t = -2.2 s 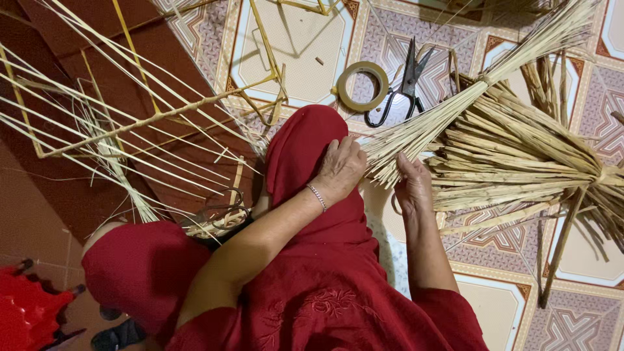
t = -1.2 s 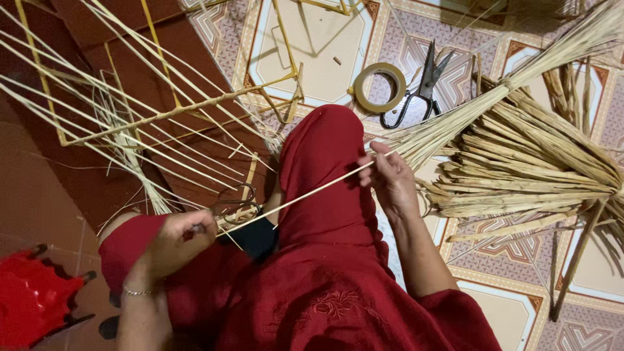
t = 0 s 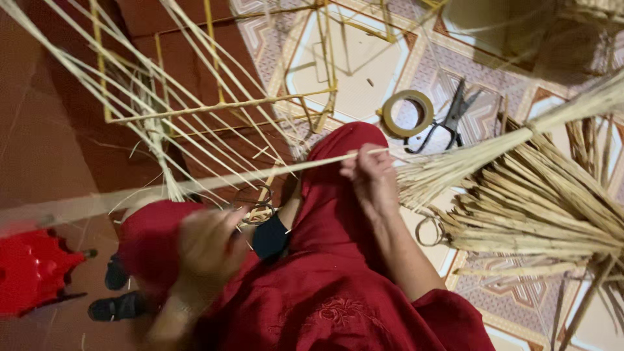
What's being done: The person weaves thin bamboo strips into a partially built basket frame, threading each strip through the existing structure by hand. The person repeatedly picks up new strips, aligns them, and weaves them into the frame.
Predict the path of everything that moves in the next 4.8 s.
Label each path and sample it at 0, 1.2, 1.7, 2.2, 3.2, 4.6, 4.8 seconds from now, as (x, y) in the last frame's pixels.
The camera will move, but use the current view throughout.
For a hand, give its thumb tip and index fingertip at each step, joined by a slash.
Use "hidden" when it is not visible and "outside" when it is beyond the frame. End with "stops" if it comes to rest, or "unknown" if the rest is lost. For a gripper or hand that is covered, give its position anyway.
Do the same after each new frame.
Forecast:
thin pale bamboo strip: (224, 179) (280, 22) (280, 26) (278, 23) (280, 26) (271, 20) (273, 19)
flat tan dried fiber strand: (308, 115) (316, 108) (332, 79) (343, 61) (313, 118) (326, 84) (325, 73)
left hand: (247, 221)/(246, 210) (300, 48)/(302, 59) (310, 77)/(310, 88) (308, 91)/(303, 76) (302, 97)/(305, 100) (314, 101)/(310, 87) (312, 102)/(313, 92)
right hand: (363, 152)/(362, 149) (331, 119)/(331, 126) (348, 76)/(337, 83) (340, 23)/(326, 34) (315, 117)/(316, 114) (339, 70)/(349, 73) (329, 61)/(334, 59)

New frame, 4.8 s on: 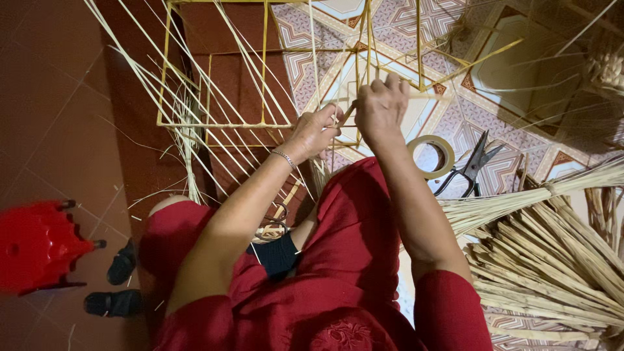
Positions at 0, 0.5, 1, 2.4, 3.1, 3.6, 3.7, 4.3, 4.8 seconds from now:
thin pale bamboo strip: hidden hidden hidden hidden hidden hidden hidden (376, 183) (303, 153)
flat tan dried fiber strand: (353, 107) (353, 136) (358, 137) (355, 143) stops
left hand: (336, 131)/(339, 123) (334, 140)/(341, 135) (338, 134)/(340, 114) (341, 127)/(343, 112) (333, 125)/(333, 115) (337, 125)/(338, 117) (338, 127)/(338, 112) (343, 196)/(337, 205) (302, 133)/(309, 136)
right hand: (358, 97)/(363, 96) (352, 139)/(359, 130) (371, 142)/(372, 144) (359, 154)/(367, 157) (435, 201)/(434, 192) (441, 199)/(443, 199) (439, 191)/(440, 192) (295, 244)/(294, 235) (352, 172)/(358, 160)

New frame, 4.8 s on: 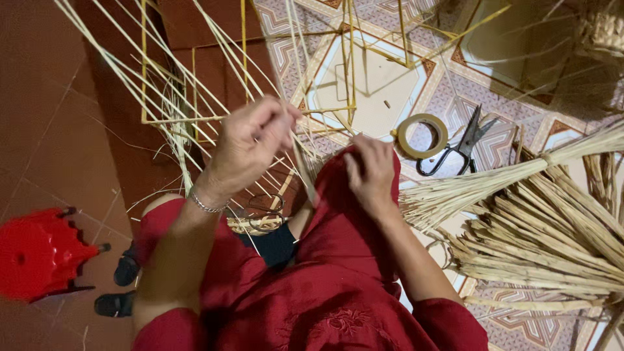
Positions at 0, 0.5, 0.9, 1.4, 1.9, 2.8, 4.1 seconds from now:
thin pale bamboo strip: (293, 141) (194, 31) (337, 60) (338, 63) (337, 58) (345, 55) (324, 57)
flat tan dried fiber strand: (344, 124) (344, 127) (346, 124) (348, 124) (351, 110) (347, 122) (331, 134)
left hand: (290, 120)/(298, 123) (294, 47)/(302, 43) (336, 85)/(340, 83) (333, 92)/(339, 91) (340, 98)/(343, 104) (339, 108)/(347, 102) (337, 102)/(335, 102)
right hand: (346, 158)/(351, 145) (348, 138)/(353, 134) (352, 136)/(355, 131) (354, 135)/(357, 129) (363, 110)/(368, 107) (347, 123)/(352, 117) (335, 130)/(344, 124)

